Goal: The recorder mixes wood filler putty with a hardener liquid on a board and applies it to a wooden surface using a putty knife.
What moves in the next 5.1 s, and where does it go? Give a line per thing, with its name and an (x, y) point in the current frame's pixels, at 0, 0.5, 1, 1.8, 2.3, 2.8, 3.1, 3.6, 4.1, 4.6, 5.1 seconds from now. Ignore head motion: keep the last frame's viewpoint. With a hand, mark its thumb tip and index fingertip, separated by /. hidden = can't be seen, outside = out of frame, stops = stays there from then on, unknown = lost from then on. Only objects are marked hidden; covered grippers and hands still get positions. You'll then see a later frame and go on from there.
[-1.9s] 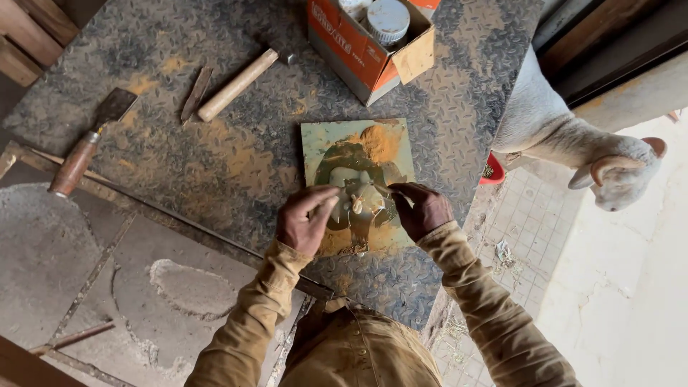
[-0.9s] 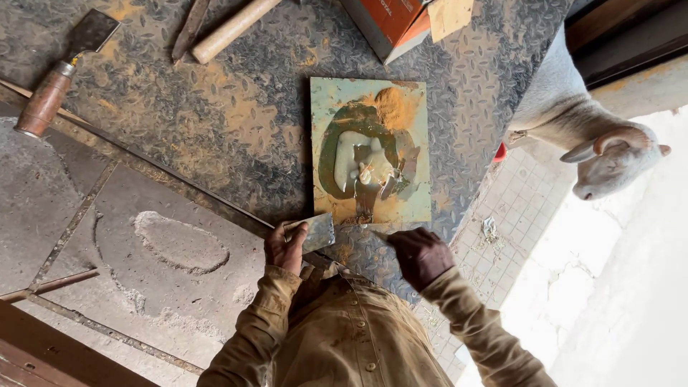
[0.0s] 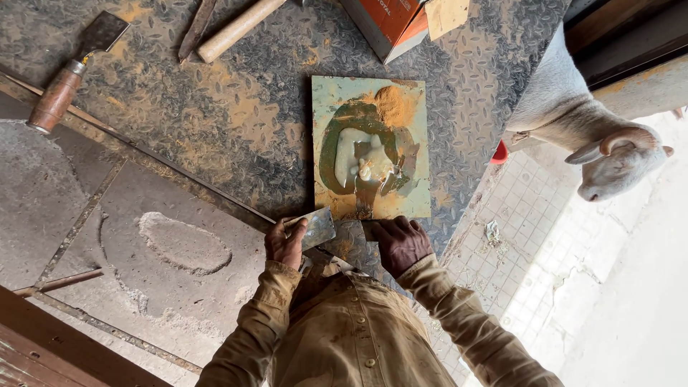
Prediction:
dark metal scraper blade: (374, 229) (367, 222) (367, 220) (404, 167) (390, 169) (398, 147) (397, 163) (371, 179) (362, 176) (371, 174) (368, 188)
right hand: (383, 237)/(369, 226) (382, 225)/(363, 220) (385, 226)/(360, 226) (408, 166)/(406, 161) (401, 173)/(387, 166) (407, 146)/(399, 144) (398, 163)/(394, 167) (379, 177)/(376, 171) (384, 168)/(365, 160) (385, 180)/(379, 183) (377, 175)/(357, 178)

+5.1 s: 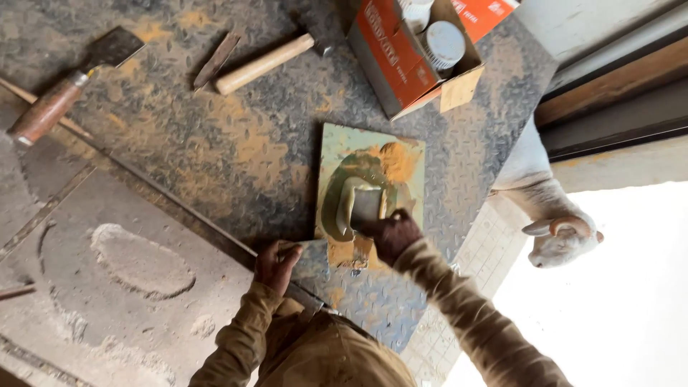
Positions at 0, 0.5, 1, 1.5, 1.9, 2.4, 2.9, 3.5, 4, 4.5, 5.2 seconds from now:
dark metal scraper blade: (365, 227) (385, 206) (375, 197) (386, 182) (362, 179) (344, 225) (359, 237) (374, 211) (375, 221) (386, 199) (375, 212)
right hand: (377, 215)/(356, 215) (381, 204)/(361, 200) (379, 207)/(368, 198) (386, 178)/(376, 177) (370, 182)/(352, 179) (361, 227)/(342, 236) (380, 244)/(362, 256) (386, 215)/(363, 208) (383, 218)/(363, 217) (381, 205)/(367, 203) (376, 210)/(367, 207)

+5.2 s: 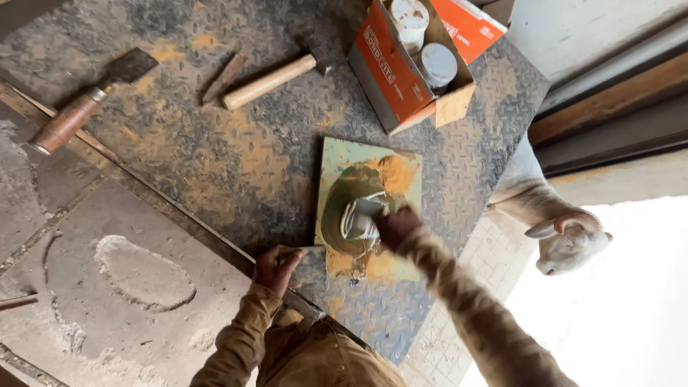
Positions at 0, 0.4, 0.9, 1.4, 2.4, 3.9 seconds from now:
dark metal scraper blade: (375, 218) (367, 213) (388, 203) (380, 201) (367, 234) (364, 248)
right hand: (376, 216)/(367, 213) (376, 219)/(364, 219) (388, 210)/(377, 209) (375, 204)/(367, 200) (375, 226)/(351, 218) (367, 246)/(353, 236)

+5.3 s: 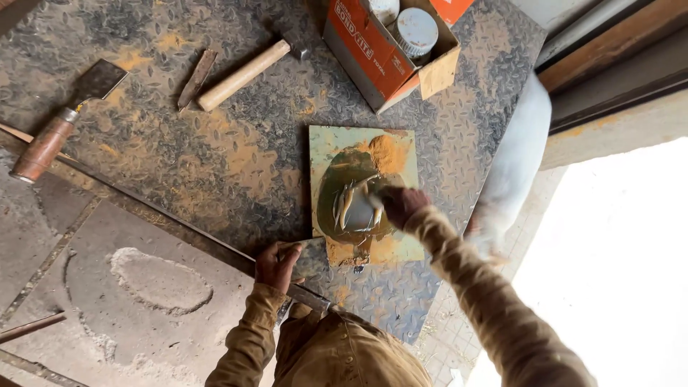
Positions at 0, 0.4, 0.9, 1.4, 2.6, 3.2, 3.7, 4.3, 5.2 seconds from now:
shiny steel scraper blade: (307, 255) (308, 257) (306, 255) (305, 253) (306, 258) (304, 255) (305, 252) (373, 236) (375, 214)
dark metal scraper blade: (380, 195) (358, 206) (372, 216) (371, 189) (373, 197) (363, 210) (380, 204) (370, 204) (390, 229)
left hand: (298, 248)/(299, 248) (297, 249)/(299, 249) (297, 248)/(298, 249) (295, 248)/(297, 247) (296, 250)/(298, 250) (296, 251)/(295, 249) (302, 252)/(297, 238) (362, 255)/(372, 235) (360, 218)/(371, 208)
right hand: (381, 195)/(372, 196) (369, 203)/(363, 199) (373, 211)/(354, 208) (373, 198)/(360, 194) (378, 194)/(365, 195) (370, 223)/(354, 208) (393, 205)/(385, 202) (385, 209)/(378, 208) (399, 238)/(388, 225)

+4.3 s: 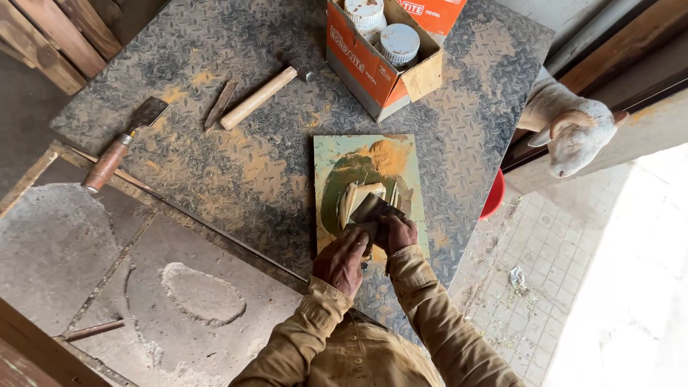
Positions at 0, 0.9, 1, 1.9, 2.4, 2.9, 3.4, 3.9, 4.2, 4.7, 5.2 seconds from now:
shiny steel scraper blade: (363, 234) (362, 213) (366, 219) (370, 220) (349, 212) (359, 215) (360, 214) (360, 211) (354, 217) (331, 217) (310, 232)
dark metal scraper blade: (372, 212) (385, 231) (393, 222) (383, 216) (380, 208) (383, 212) (372, 225) (387, 220) (400, 212) (397, 212) (409, 205)
left hand: (354, 253)/(361, 233) (349, 218)/(358, 207) (348, 219)/(358, 209) (354, 233)/(364, 226) (331, 222)/(342, 211) (344, 222)/(353, 213) (345, 219)/(355, 212) (344, 220)/(353, 216) (344, 222)/(350, 215) (325, 219)/(326, 217) (302, 233)/(304, 234)
right hand: (386, 215)/(380, 215) (394, 239)/(384, 227) (403, 232)/(394, 221) (383, 216)/(375, 212) (397, 218)/(384, 206) (391, 220)/(379, 208) (390, 235)/(368, 223) (402, 227)/(390, 218) (403, 219)/(394, 212) (398, 215)/(392, 208) (405, 205)/(406, 205)

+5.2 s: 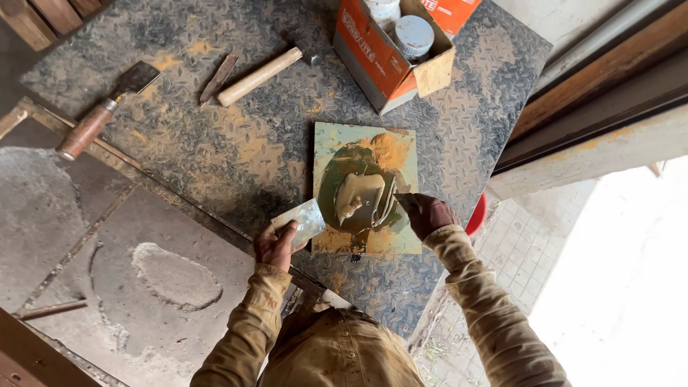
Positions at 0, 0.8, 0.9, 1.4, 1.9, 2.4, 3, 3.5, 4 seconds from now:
shiny steel scraper blade: (301, 223) (299, 229) (301, 229) (307, 232) (308, 235) (308, 234) (350, 211) (353, 203) (350, 193)
dark metal scraper blade: (404, 201) (403, 176) (397, 171) (395, 189) (377, 210) (369, 211) (372, 200) (374, 208) (402, 203)
left hand: (294, 223)/(295, 224) (291, 230)/(294, 230) (292, 231)/(295, 231) (299, 234)/(300, 233) (301, 237)/(302, 235) (300, 236)/(302, 235) (335, 224)/(343, 211) (343, 215)/(351, 204) (347, 207)/(357, 198)
right hand: (401, 201)/(401, 200) (409, 176)/(403, 172) (405, 173)/(399, 170) (402, 187)/(393, 188) (379, 210)/(376, 209) (365, 212)/(361, 210) (383, 201)/(379, 199) (379, 208)/(372, 206) (406, 208)/(398, 199)

